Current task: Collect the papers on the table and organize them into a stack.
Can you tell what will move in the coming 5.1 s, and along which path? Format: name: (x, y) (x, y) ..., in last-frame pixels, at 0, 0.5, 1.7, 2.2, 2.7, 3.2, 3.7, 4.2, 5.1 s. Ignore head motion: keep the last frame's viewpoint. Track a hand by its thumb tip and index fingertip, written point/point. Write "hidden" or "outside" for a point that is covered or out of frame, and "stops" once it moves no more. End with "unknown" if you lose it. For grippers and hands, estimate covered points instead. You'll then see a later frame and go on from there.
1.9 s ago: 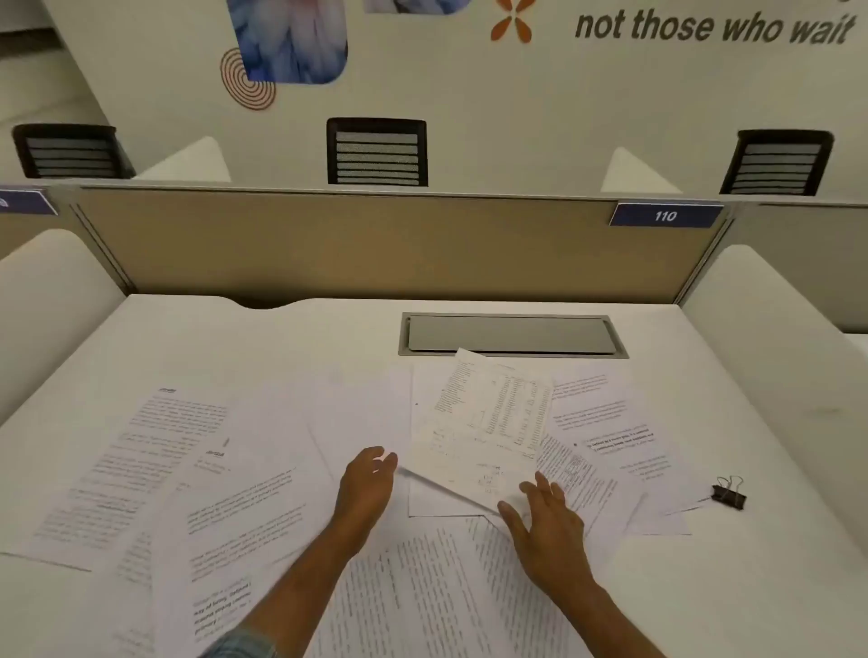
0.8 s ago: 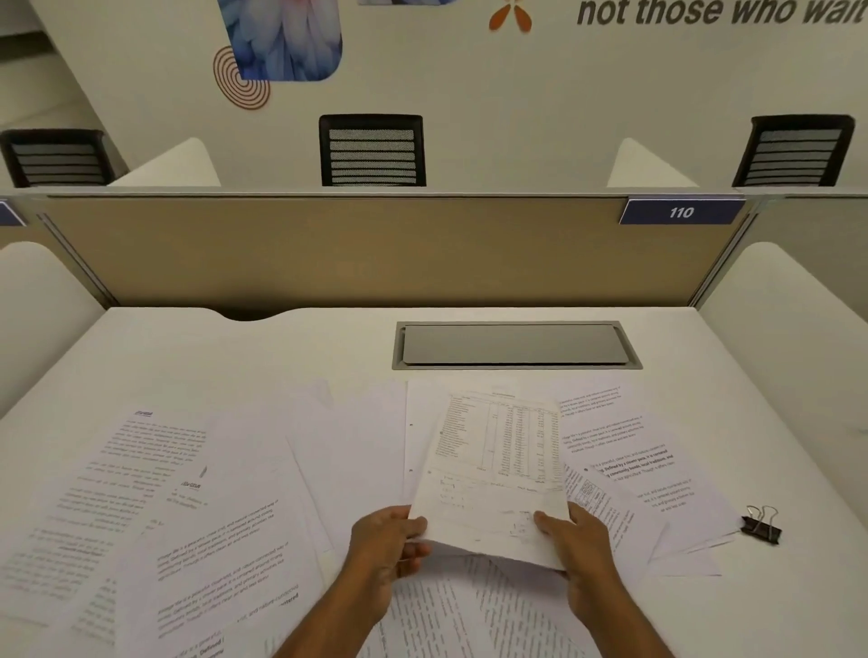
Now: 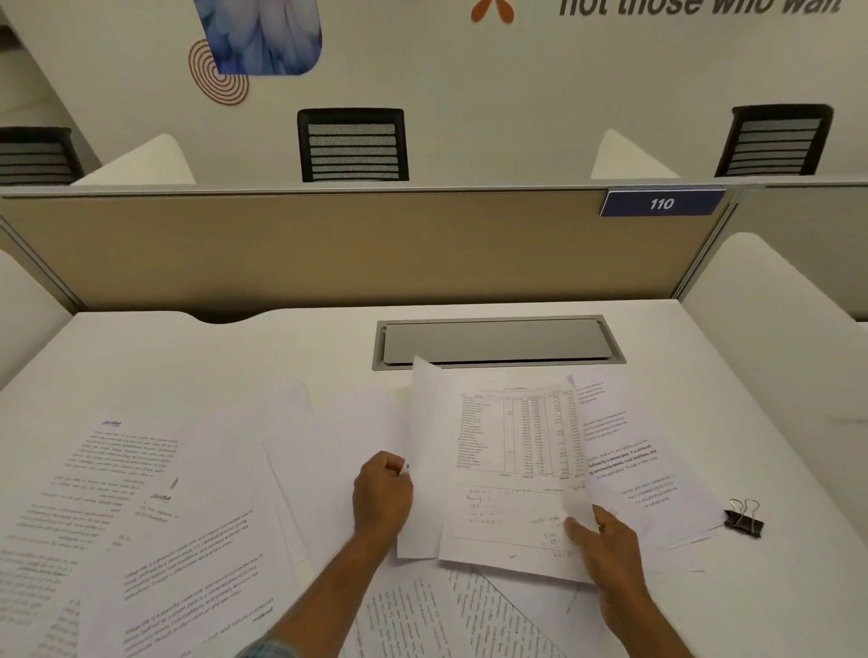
sheet with printed table and handwriting: (519, 478) (445, 525) (377, 539) (446, 585) (462, 584) (460, 531) (441, 484) (437, 486) (454, 490)
blank hole-punched sheet: (429, 464) (359, 569) hidden hidden hidden hidden hidden hidden hidden
printed sheet with small chart: (553, 604) (553, 604) (534, 526) (545, 570) hidden hidden hidden hidden hidden
printed sheets with bold paragraph: (629, 459) (629, 459) (629, 459) (629, 459) (629, 459) (629, 459) (600, 466) (603, 464) (606, 461)
left hand: (401, 476)/(406, 472) (350, 540)/(367, 525) (332, 602)/(334, 576) (380, 653)/(380, 616) (419, 622)/(412, 592) (427, 586)/(422, 546) (417, 538)/(408, 500) (425, 536)/(410, 503) (431, 544)/(421, 511)
right hand: (569, 519)/(572, 502) (510, 564)/(504, 547) (605, 519)/(610, 522) outside/(558, 645) (562, 636)/(560, 622) (606, 580)/(600, 576) (638, 494)/(677, 466) (640, 499)/(681, 466) (662, 490)/(680, 482)

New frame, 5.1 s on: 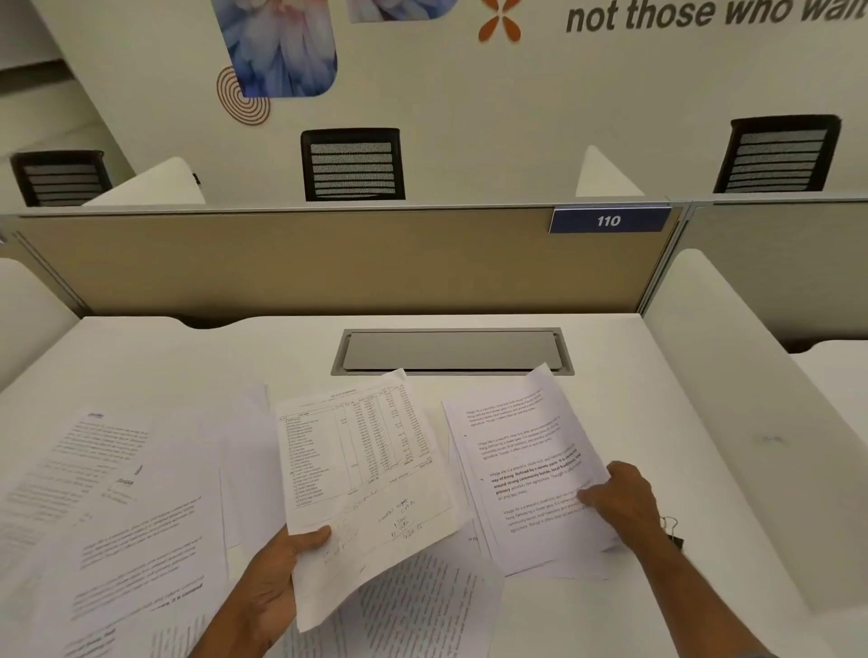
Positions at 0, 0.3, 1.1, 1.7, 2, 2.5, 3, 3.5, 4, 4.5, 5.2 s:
sheet with printed table and handwriting: (366, 486) (366, 484) (358, 480) (353, 508) (350, 498) (318, 493) (319, 499) (307, 517) (248, 583) (126, 586) (65, 630)
printed sheets with bold paragraph: (529, 468) (538, 473) (491, 441) (434, 444) (430, 449) hidden hidden hidden hidden hidden hidden
printed sheet with bold lines: hidden hidden hidden (522, 489) (522, 489) (514, 483) (538, 437) (424, 461) (331, 518) hidden hidden
densely printed sheet: (325, 638) (325, 638) (325, 638) (325, 638) (325, 638) (325, 638) (325, 638) (325, 638) (325, 638) (325, 638) outside
left hand: (335, 533)/(334, 503) (336, 533)/(336, 504) (322, 540)/(330, 502) (311, 549)/(315, 515) (315, 540)/(311, 506) (291, 536)/(286, 501) (287, 546)/(291, 505) (264, 575)/(267, 523) (187, 652)/(212, 572) (86, 657)/(97, 600) outside
right hand: (580, 498)/(599, 491) (592, 491)/(595, 477) (531, 493)/(533, 469) (428, 524)/(426, 515) (480, 507)/(492, 500) (536, 541)/(583, 504) (599, 489)/(597, 477) (467, 526)/(462, 508) (345, 588)/(343, 567) (355, 619)/(363, 613) outside/(378, 590)

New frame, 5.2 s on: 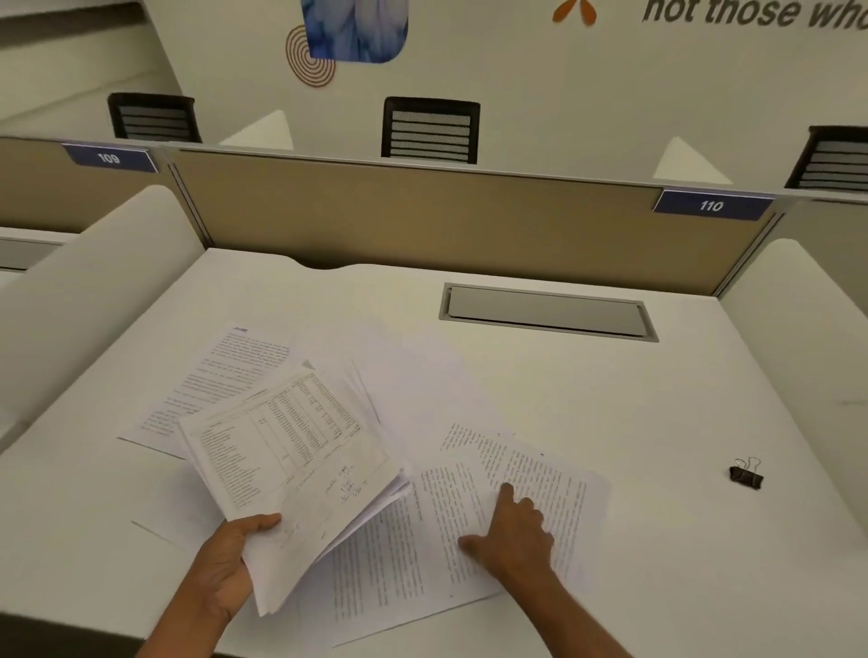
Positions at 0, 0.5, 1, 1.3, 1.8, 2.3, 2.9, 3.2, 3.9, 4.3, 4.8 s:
sheet with printed table and handwriting: (289, 471) (281, 498) (275, 485) (268, 486) (335, 470) (373, 479) (387, 492) (365, 471) (367, 458) (366, 461) (363, 471)
densely printed sheet: (407, 549) (400, 541) (425, 540) (434, 532) (478, 426) (486, 435) hidden hidden hidden hidden hidden
densely printed sheets: (542, 509) (542, 509) (542, 509) (542, 509) (542, 509) (542, 509) (542, 509) (542, 509) (521, 518) stops
left hand: (285, 523)/(281, 491) (278, 555)/(269, 514) (253, 535)/(251, 501) (247, 542)/(249, 501) (316, 531)/(320, 488) (346, 525)/(348, 488) (370, 547)/(371, 506) (356, 524)/(354, 487) (359, 511)/(349, 475) (357, 514)/(351, 475) (355, 528)/(346, 486)
right hand: (458, 535)/(510, 483) (462, 539)/(500, 497) (454, 543)/(501, 507) (493, 525)/(497, 533) (455, 530)/(462, 496) (428, 558)/(430, 514) (502, 548)/(517, 538) (545, 492)/(566, 457) (540, 495)/(564, 450) (540, 497)/(563, 457) (541, 494)/(558, 458)

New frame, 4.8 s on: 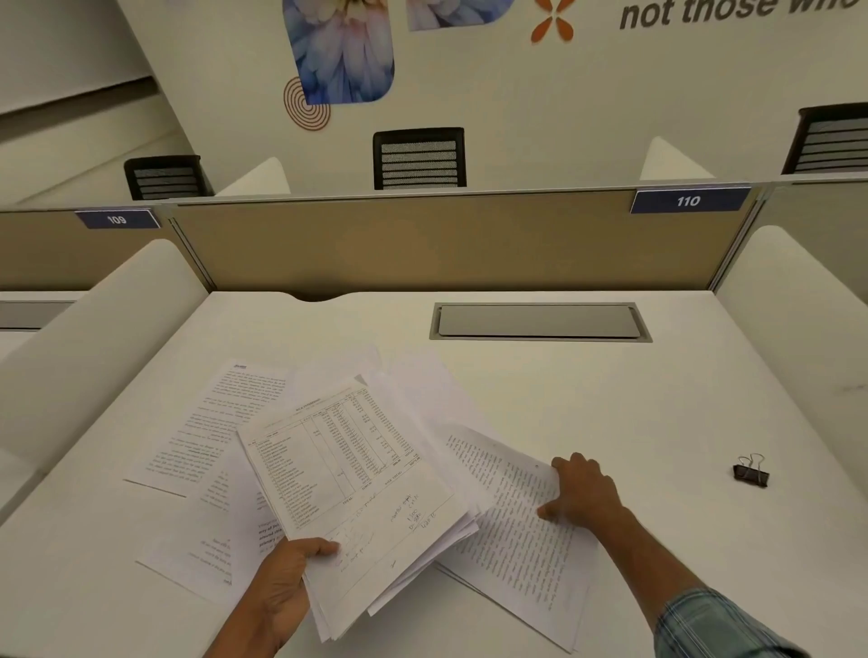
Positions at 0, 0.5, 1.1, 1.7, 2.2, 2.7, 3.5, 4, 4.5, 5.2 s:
sheet with printed table and handwriting: (350, 497) (354, 506) (349, 516) (367, 503) (394, 498) (379, 498) (227, 520) (158, 482) (148, 495) (194, 492)
densely printed sheets: (515, 529) (518, 532) (521, 524) (530, 500) (493, 457) (442, 450) hidden hidden hidden hidden
printed sheets with spaced paragraphs: (258, 516) (258, 516) (258, 516) (258, 516) (258, 516) (258, 516) (281, 509) (294, 506) (305, 508) (309, 452)
left hand: (342, 554)/(335, 512) (345, 563)/(338, 525) (339, 573)/(334, 534) (352, 564)/(348, 512) (362, 554)/(363, 509) (344, 557)/(342, 505) (184, 560)/(202, 522) (121, 514)/(136, 482) (122, 531)/(131, 502) (141, 534)/(182, 503)
right hand: (533, 508)/(550, 469) (537, 511)/(545, 472) (555, 505)/(562, 486) (583, 490)/(576, 485) (527, 522)/(521, 503) (469, 527)/(463, 508) (286, 503)/(289, 496) (315, 522)/(361, 485) (310, 534)/(364, 483) (334, 485)/(338, 471)

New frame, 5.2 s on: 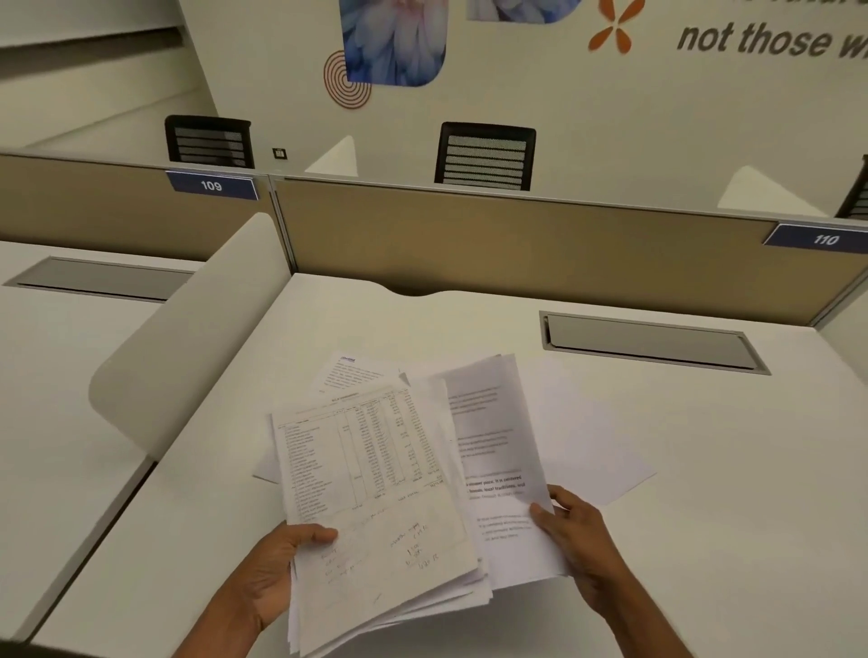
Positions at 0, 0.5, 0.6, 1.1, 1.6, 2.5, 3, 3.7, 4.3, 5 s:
sheet with printed table and handwriting: (373, 502) (429, 471) (436, 466) (471, 445) (479, 431) (506, 451) (516, 453) (526, 464) (498, 448) (475, 438)
printed sheets with spaced paragraphs: (491, 468) (514, 414) (520, 410) hidden hidden hidden hidden hidden hidden hidden
blank white sheet: hidden hidden hidden hidden hidden (639, 431) (639, 431) (639, 431) (590, 436) (590, 437)
left hand: (342, 549)/(347, 511) (405, 510)/(400, 474) (415, 501)/(408, 467) (462, 474)/(445, 438) (466, 459)/(453, 428) (493, 482)/(474, 457) (493, 471)/(479, 447) (500, 483)/(491, 459) (477, 464)/(467, 435) (467, 455)/(443, 432)
right hand: (530, 507)/(526, 492) (520, 489)/(518, 478) (521, 483)/(519, 473) (590, 456)/(597, 452) (605, 464)/(634, 446) (609, 486)/(601, 476) (584, 505)/(568, 492) (575, 454)/(564, 447) (609, 463)/(636, 441) (635, 455)/(628, 452)

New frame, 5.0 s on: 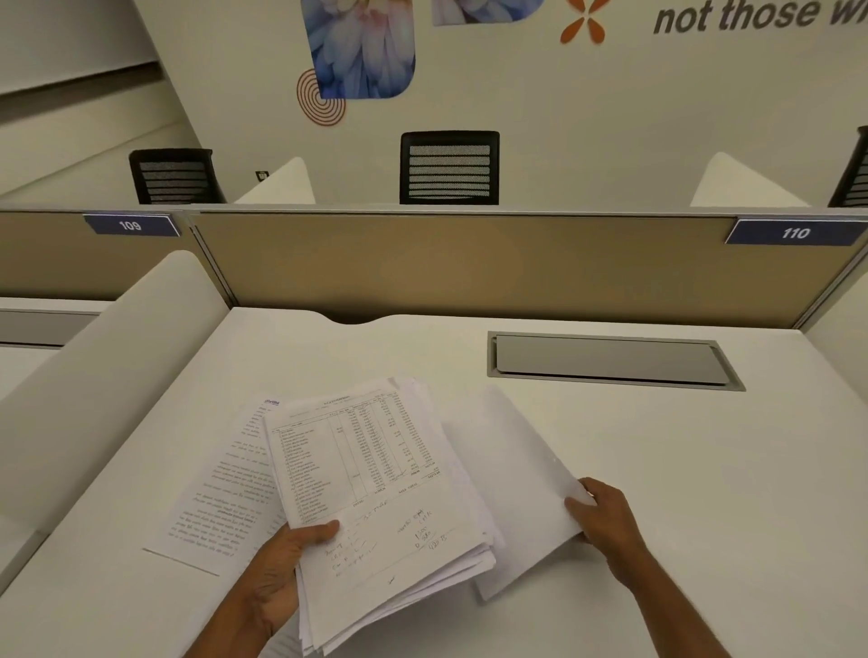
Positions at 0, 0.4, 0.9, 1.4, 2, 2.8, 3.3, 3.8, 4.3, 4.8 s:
sheet with printed table and handwriting: (370, 502) (329, 499) (265, 530) (237, 554) (210, 515) (212, 507) (244, 497) (224, 519) (210, 553) (182, 626)
blank white sheet: (515, 488) (488, 460) (363, 467) hidden hidden hidden hidden hidden hidden hidden
blank white sheet: hidden hidden (436, 452) (436, 452) (422, 462) (449, 453) (422, 425) (372, 446) (381, 491) hidden
left hand: (349, 529)/(340, 495) (301, 539)/(311, 504) (222, 566)/(235, 529) (197, 576)/(211, 538) (174, 550)/(186, 512) (176, 542)/(193, 506) (194, 538)/(218, 505) (167, 559)/(196, 526) (138, 600)/(190, 537) outside/(185, 591)
right hand: (572, 506)/(565, 502) (549, 516)/(545, 502) (384, 540)/(381, 527) (310, 566)/(306, 560) (432, 514)/(478, 492) (482, 482)/(478, 482) (443, 486)/(449, 472) (326, 569)/(322, 559) (336, 534)/(329, 547) (221, 614)/(245, 578)

